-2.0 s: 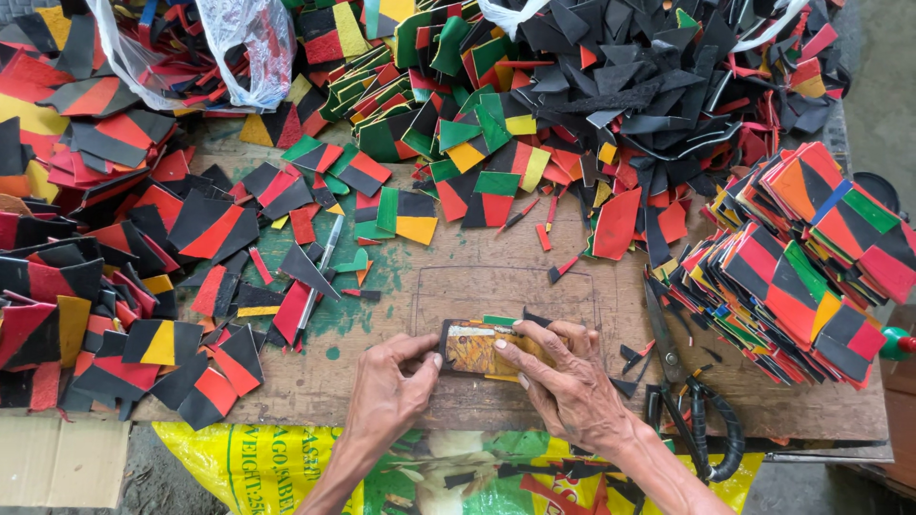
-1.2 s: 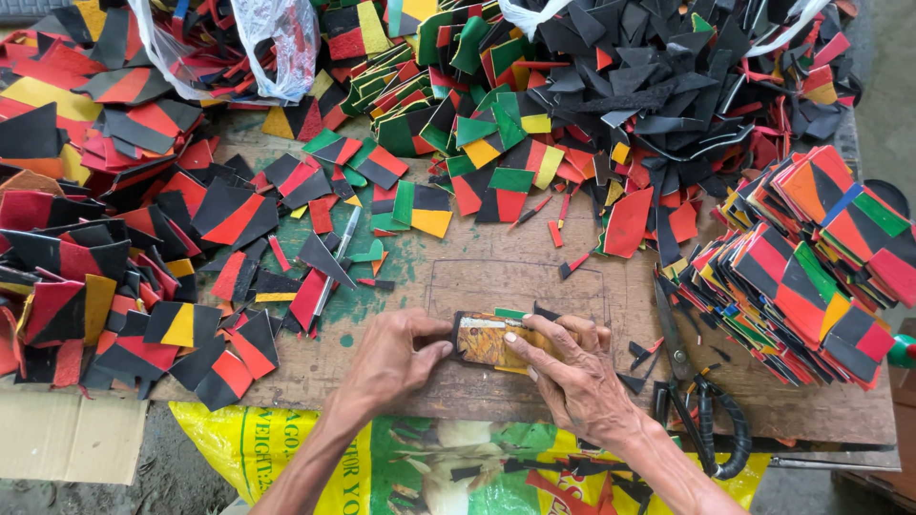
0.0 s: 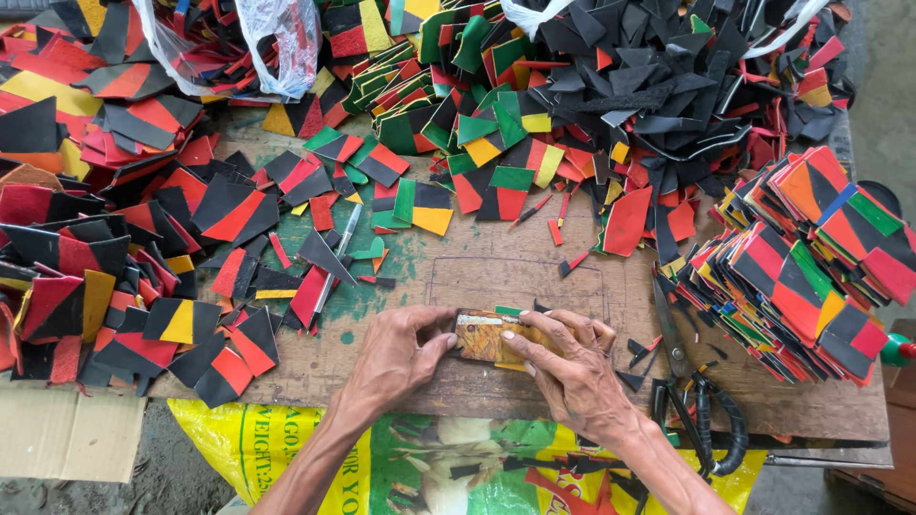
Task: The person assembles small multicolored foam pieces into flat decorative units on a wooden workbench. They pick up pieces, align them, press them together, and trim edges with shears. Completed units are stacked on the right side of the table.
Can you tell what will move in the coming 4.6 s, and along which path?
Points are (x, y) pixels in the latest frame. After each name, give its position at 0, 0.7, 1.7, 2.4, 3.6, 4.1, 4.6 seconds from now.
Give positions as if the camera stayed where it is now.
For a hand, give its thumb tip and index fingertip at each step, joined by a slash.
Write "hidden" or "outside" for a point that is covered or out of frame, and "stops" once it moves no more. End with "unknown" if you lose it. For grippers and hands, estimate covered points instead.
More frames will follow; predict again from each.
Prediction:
worn yellow-brown rectangular template: (512, 340) (512, 340) (516, 343) (533, 338) stops
black, green and yellow patchwork foam piece: (515, 338) (515, 337) (519, 339) (538, 335) stops
left hand: (449, 339)/(448, 313) (450, 343)/(450, 316) (488, 348)/(512, 331) (485, 355)/(546, 343) stops
right hand: (535, 371)/(510, 338) (536, 372)/(512, 338) (539, 365)/(527, 346) (619, 351)/(619, 323) (590, 371)/(585, 331) (599, 356)/(586, 296) (598, 381)/(613, 314)

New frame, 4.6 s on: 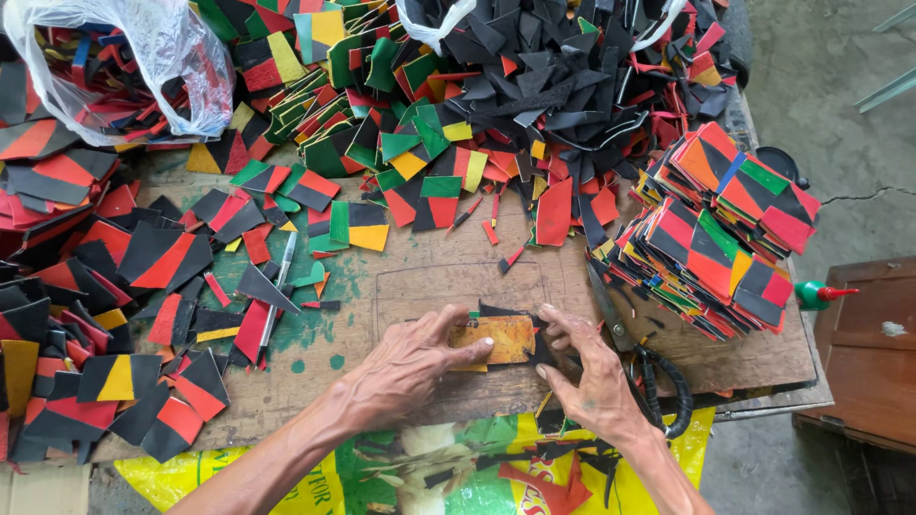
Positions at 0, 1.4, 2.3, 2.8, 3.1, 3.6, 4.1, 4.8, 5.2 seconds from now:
black, green and yellow patchwork foam piece: (487, 338) (475, 342) (470, 342) (469, 343) (471, 341) (469, 345) (483, 343) stops
left hand: (436, 371)/(494, 346) (402, 359)/(406, 327) (402, 354)/(409, 318) (396, 368)/(429, 335) (410, 365)/(433, 341) (426, 379)/(431, 347) (451, 374)/(496, 348) (463, 368)/(494, 342) (460, 369)/(492, 347)
right hand: (543, 374)/(547, 309) (538, 362)/(527, 340) (534, 359)/(526, 338) (525, 373)/(505, 338) (519, 375)/(500, 343) (481, 380)/(488, 345) (564, 359)/(562, 328) (532, 373)/(536, 314) (530, 373)/(530, 321)

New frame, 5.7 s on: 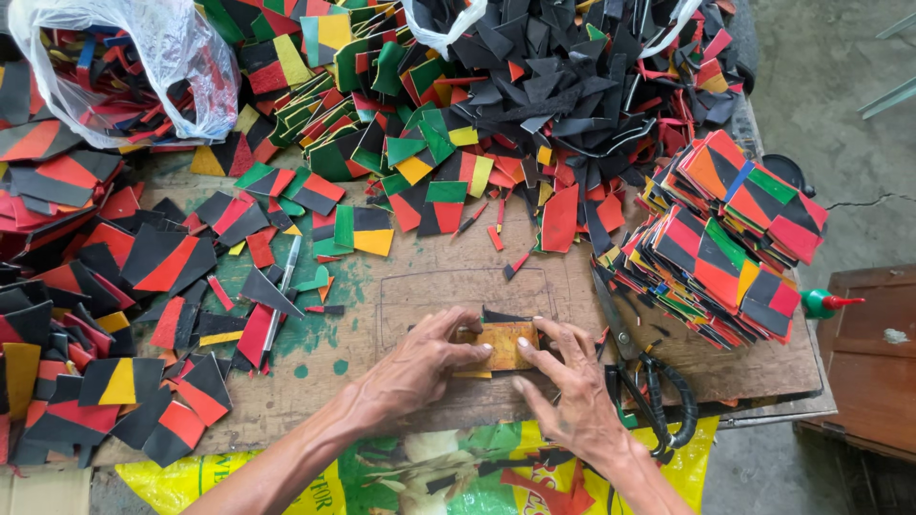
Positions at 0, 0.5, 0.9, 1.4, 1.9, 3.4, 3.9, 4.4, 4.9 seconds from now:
left hand: (446, 370)/(492, 350) (446, 353)/(481, 331) (453, 350)/(477, 314) (393, 388)/(378, 336) (402, 389)/(389, 326) (419, 392)/(436, 370) (399, 397)/(407, 353) (406, 395)/(416, 360) (468, 352)/(495, 306)
right hand: (528, 382)/(523, 344) (505, 378)/(518, 345) (503, 392)/(481, 341) (493, 384)/(464, 336) (502, 382)/(461, 337) (503, 367)/(487, 342) (508, 368)/(490, 343) (507, 367)/(489, 342) (511, 362)/(506, 349)

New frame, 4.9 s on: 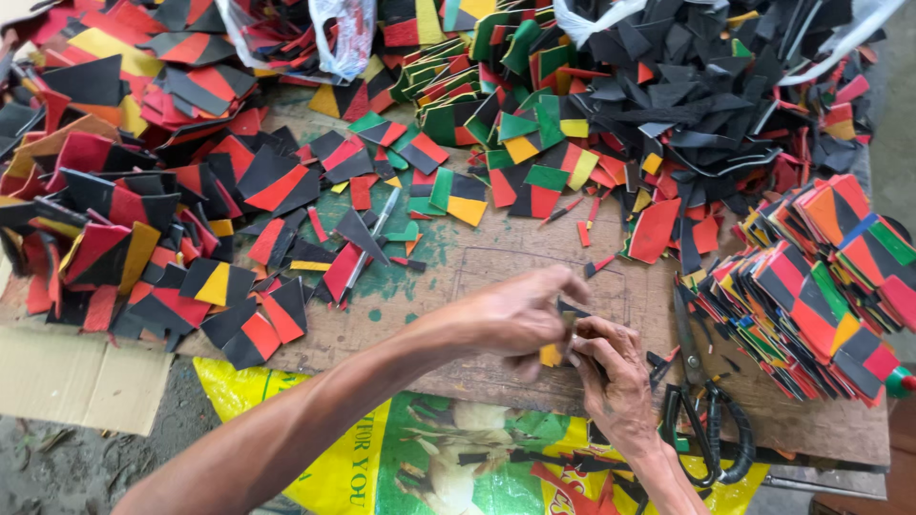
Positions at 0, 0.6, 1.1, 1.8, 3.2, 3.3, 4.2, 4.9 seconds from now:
worn yellow-brown rectangular template: (551, 338) (542, 339) (539, 337) (539, 338) (536, 337) (537, 340) (525, 361) (533, 339)
black, green and yellow patchwork foam piece: (555, 333) (546, 334) (542, 335) (544, 335) (541, 336) (542, 337) (528, 358) (538, 337)
left hand: (552, 334)/(583, 296) (536, 328)/(549, 297) (478, 339)/(496, 320) (487, 351)/(497, 318) (462, 344)/(456, 298) (465, 345)/(464, 304) (456, 370)/(469, 345) (454, 319)/(461, 292)
right hand: (577, 357)/(577, 343) (575, 358)/(570, 337) (577, 364)/(551, 336) (550, 371)/(553, 336) (540, 362)/(524, 324) (539, 364)/(524, 328) (564, 400)/(555, 364) (551, 367)/(523, 328)

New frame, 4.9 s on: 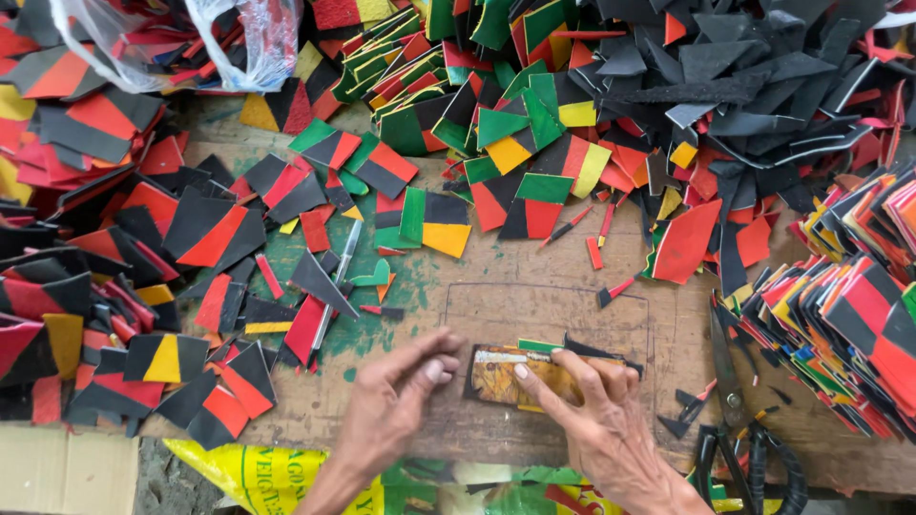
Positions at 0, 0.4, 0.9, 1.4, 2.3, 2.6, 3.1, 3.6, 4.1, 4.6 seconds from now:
worn yellow-brown rectangular template: (540, 381) (536, 382) (534, 387) (536, 389) (554, 392) (548, 391) (545, 386) (550, 387) (561, 384) (561, 379)
black, green and yellow patchwork foam piece: (545, 378) (542, 378) (540, 382) (542, 385) (559, 389) (551, 388) (549, 383) (553, 384) (567, 383) (567, 380)
left hand: (439, 368)/(445, 329) (439, 364)/(442, 314) (443, 371)/(449, 321) (454, 376)/(468, 336) (464, 386)/(490, 349) (466, 382)/(480, 348) (470, 379)/(479, 349) (466, 382)/(488, 341) (541, 394)/(590, 383) (520, 395)/(589, 379)
right hand: (564, 412)/(525, 372) (554, 406)/(521, 372) (541, 416)/(518, 380) (541, 416)/(515, 380) (570, 428)/(548, 391) (579, 423)/(580, 394) (585, 422)/(581, 396) (587, 421)/(582, 393) (655, 433)/(681, 378) (627, 431)/(651, 363)

